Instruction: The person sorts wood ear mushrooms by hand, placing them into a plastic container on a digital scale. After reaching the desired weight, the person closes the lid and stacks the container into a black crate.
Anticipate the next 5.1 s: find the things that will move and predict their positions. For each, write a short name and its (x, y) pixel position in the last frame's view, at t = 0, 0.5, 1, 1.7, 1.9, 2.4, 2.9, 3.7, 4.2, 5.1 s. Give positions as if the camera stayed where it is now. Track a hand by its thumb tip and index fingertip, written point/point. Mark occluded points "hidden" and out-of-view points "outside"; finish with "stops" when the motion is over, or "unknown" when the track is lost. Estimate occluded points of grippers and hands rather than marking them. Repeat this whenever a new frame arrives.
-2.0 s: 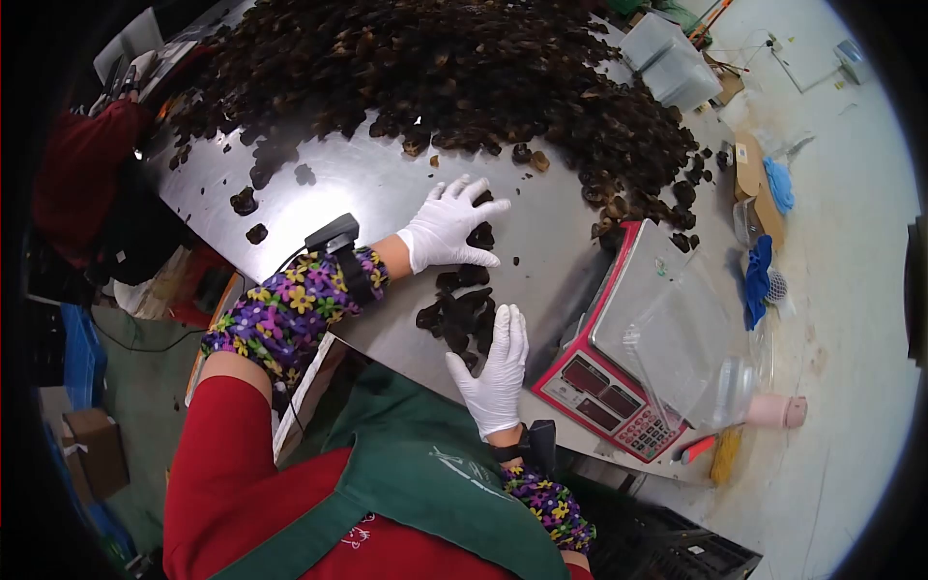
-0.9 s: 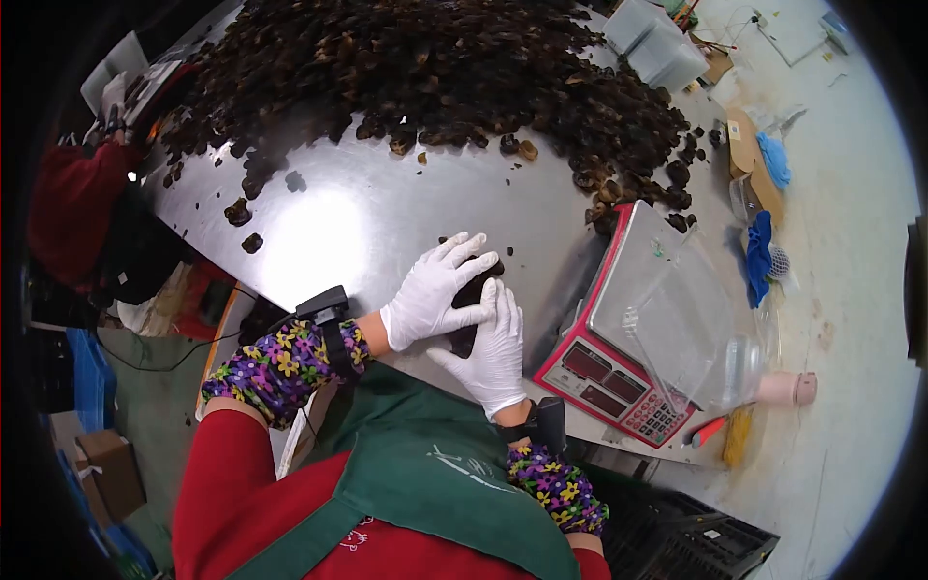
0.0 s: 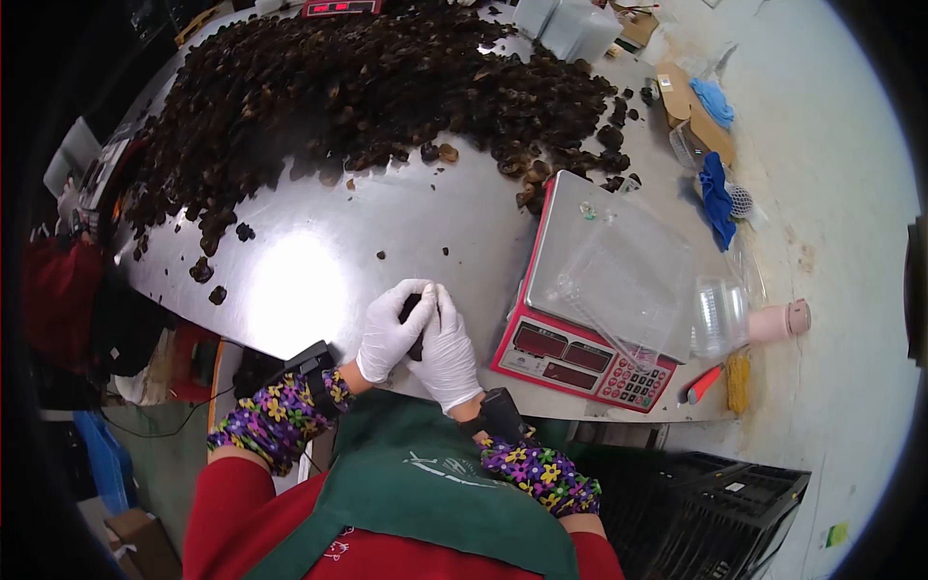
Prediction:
handful of wood ear mushrooms: (413, 319) (471, 307) (614, 288) stops
bunch of wood ear mushrooms: hidden hidden hidden hidden (330, 114) (441, 208) (414, 209) stops
left hand: (436, 303)/(436, 292) (489, 250)/(501, 255) (643, 233)/(646, 236) (319, 97)/(317, 69) (340, 90)/(330, 80) (423, 224)/(428, 209) (326, 287)/(309, 240) (403, 297)/(400, 287) (464, 320)/(477, 305) (411, 254)/(408, 252)
right hand: (401, 348)/(435, 283) (454, 330)/(510, 249) (609, 313)/(662, 260) (427, 382)/(420, 358) (428, 383)/(415, 361) (428, 378)/(416, 360) stops

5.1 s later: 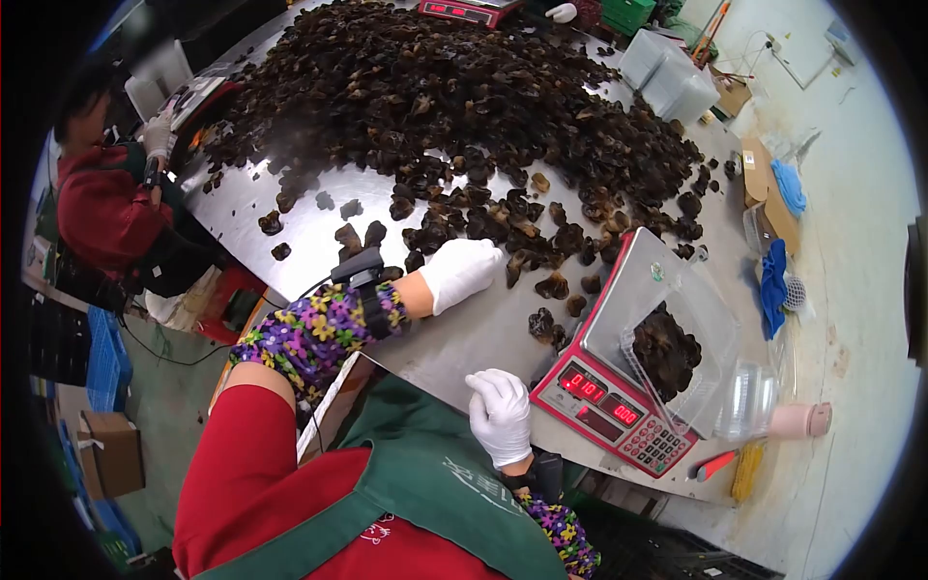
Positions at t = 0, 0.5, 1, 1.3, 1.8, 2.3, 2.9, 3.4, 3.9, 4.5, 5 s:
small handful of wood ear mushrooms: (360, 239) (360, 239) (360, 239) (360, 239) (361, 261) (391, 260) (681, 346) (700, 351) (678, 348) hidden hidden
left hand: (484, 269)/(480, 266) (275, 292)/(270, 287) (401, 296)/(401, 283) (348, 280)/(347, 262) (399, 278)/(378, 213) (404, 279)/(405, 257) (680, 362)/(705, 343) (700, 370)/(725, 341) (680, 323)/(692, 317) (376, 277)/(380, 265) (439, 331)/(437, 275)
right hand: (475, 395)/(471, 379) (476, 395)/(467, 379) (477, 395)/(468, 378) (477, 394)/(467, 377) (478, 393)/(467, 377) (477, 395)/(467, 378) (652, 450)/(661, 439) (698, 460)/(707, 448) (699, 443)/(708, 430) (731, 438)/(736, 420) (718, 434)/(721, 410)

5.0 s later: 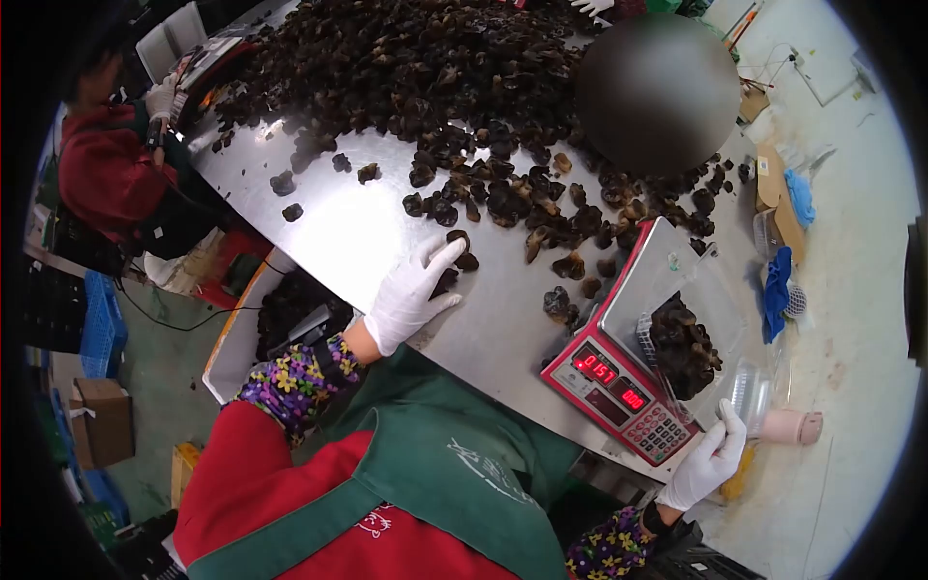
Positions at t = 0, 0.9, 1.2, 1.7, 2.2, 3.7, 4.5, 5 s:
clear plastic clamshell container: (696, 341) (696, 341) (696, 341) (695, 334) (694, 342) (693, 344) hidden outside
few wood ear mushrooms: (455, 261) (716, 337) (712, 336) hidden hidden hidden hidden hidden
left hand: (456, 302)/(460, 245) (709, 343)/(723, 321) (699, 313)/(709, 287) (665, 353)/(689, 288) (654, 321)/(664, 294) (641, 337)/(642, 325) (623, 427)/(632, 423) (563, 361)/(565, 362)
right hand: (721, 426)/(726, 404) (740, 409)/(745, 397) (746, 394)/(748, 376) (760, 351)/(744, 333) (732, 403)/(729, 384) (693, 410)/(693, 406) unknown

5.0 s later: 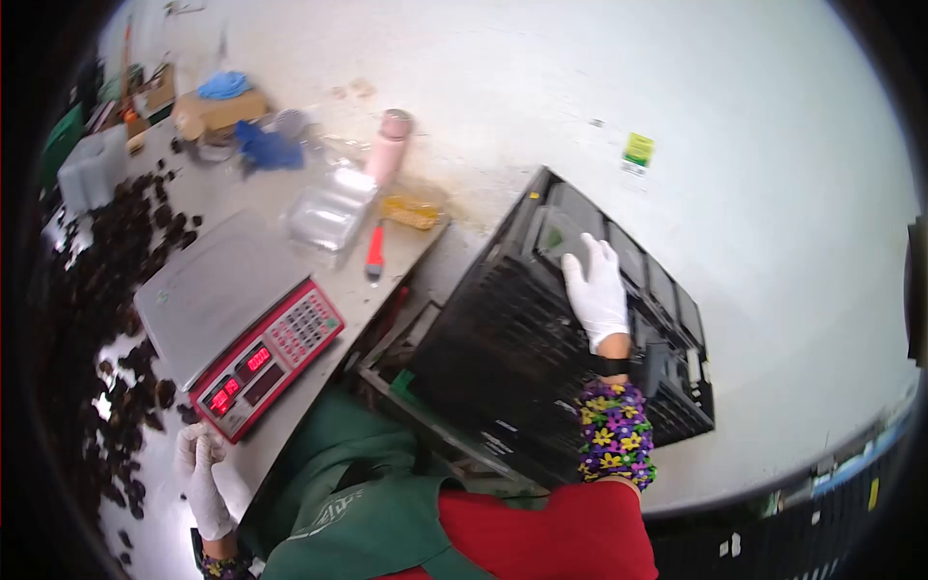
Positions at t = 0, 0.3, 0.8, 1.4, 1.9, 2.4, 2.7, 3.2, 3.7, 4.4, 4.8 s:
clear plastic clamshell container: hidden hidden hidden (321, 204) (212, 261) (191, 314) stops
handful of wood ear mushrooms: hidden hidden hidden hidden hidden (195, 391) (153, 441) (176, 466) stops
left hand: (202, 436)/(207, 432) (187, 471)/(188, 465) (199, 518)/(197, 511) (210, 499)/(192, 485) (187, 575)/(179, 576) (211, 405)/(190, 383) (147, 414)/(124, 401) (163, 455)/(154, 451) (139, 404)/(136, 397) (157, 477)/(145, 470) (167, 502)/(158, 493)
right hand: (571, 258)/(588, 238) (438, 250)/(423, 223) (327, 234)/(331, 227) (333, 228)/(342, 218) (238, 310)/(231, 296) (250, 359)/(233, 340) (241, 347)/(224, 335) (244, 342)/(231, 334) (247, 338)/(235, 331) (230, 382)/(214, 377) (225, 424)/(206, 420)

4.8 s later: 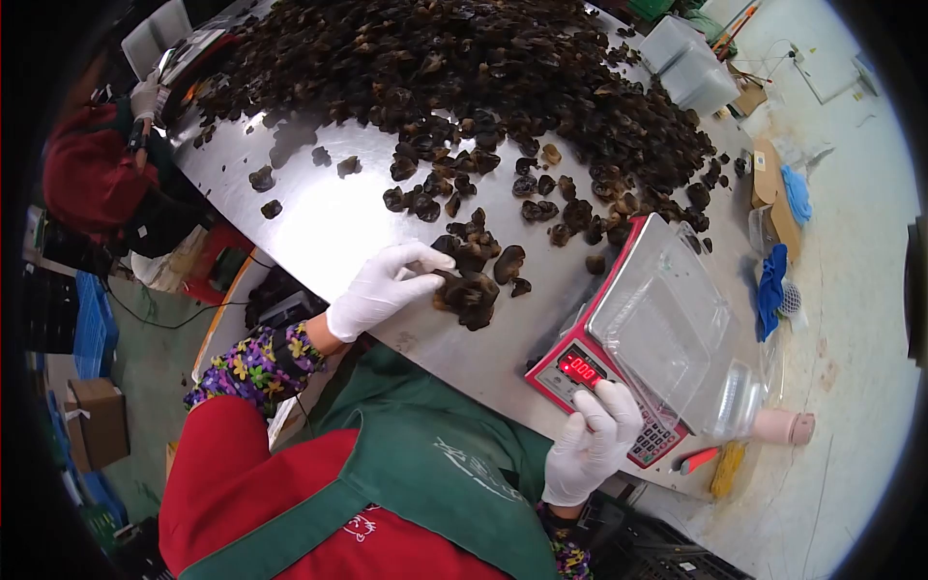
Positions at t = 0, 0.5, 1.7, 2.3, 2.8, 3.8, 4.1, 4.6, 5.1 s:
handful of wood ear mushrooms: (471, 283) (471, 283) (478, 272) (468, 258) (466, 257) (465, 264) (463, 259) (474, 265) (477, 264)
wood ear mushroom piece: hidden hidden hidden (472, 168) (433, 179) hidden hidden hidden hidden
left hand: (434, 282)/(441, 265) (280, 269)/(270, 244) (505, 238)/(508, 211) (465, 158)/(466, 157) (431, 182)/(435, 179) (256, 244)/(246, 218) (413, 203)/(419, 174) (522, 219)/(529, 173) (515, 230)/(518, 218)
right hand: (575, 412)/(582, 395) (469, 373)/(495, 333) (442, 309)/(506, 263) (443, 308)/(505, 262) (442, 308)/(504, 261) (441, 308)/(499, 262) (443, 308)/(501, 261) stops

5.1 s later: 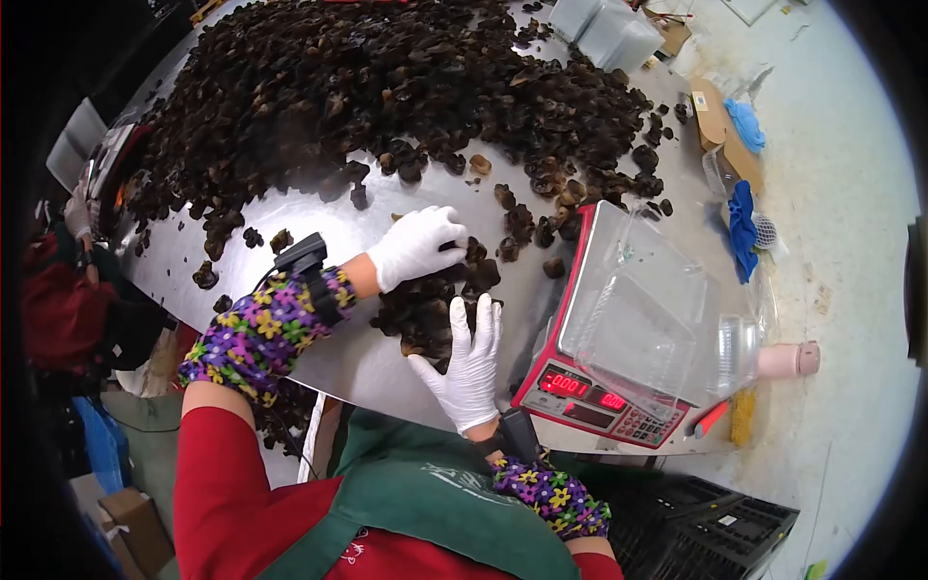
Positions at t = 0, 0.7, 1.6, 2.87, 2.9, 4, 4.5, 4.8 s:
handful of wood ear mushrooms: (432, 304) (434, 304) (429, 326) (637, 341) (633, 333) stops
left hand: (460, 259)/(461, 244) (430, 297)/(435, 237) (444, 305)/(449, 299) (674, 298)/(673, 282) (666, 293)/(666, 279) (428, 345)/(435, 321) (312, 376)/(298, 360) (348, 385)/(314, 350)
right hand: (412, 357)/(457, 300) (406, 360)/(466, 297) (413, 358)/(443, 297) (665, 371)/(693, 323) (669, 370)/(697, 325) (667, 350)/(678, 339) (513, 433)/(515, 411) (495, 430)/(493, 417)

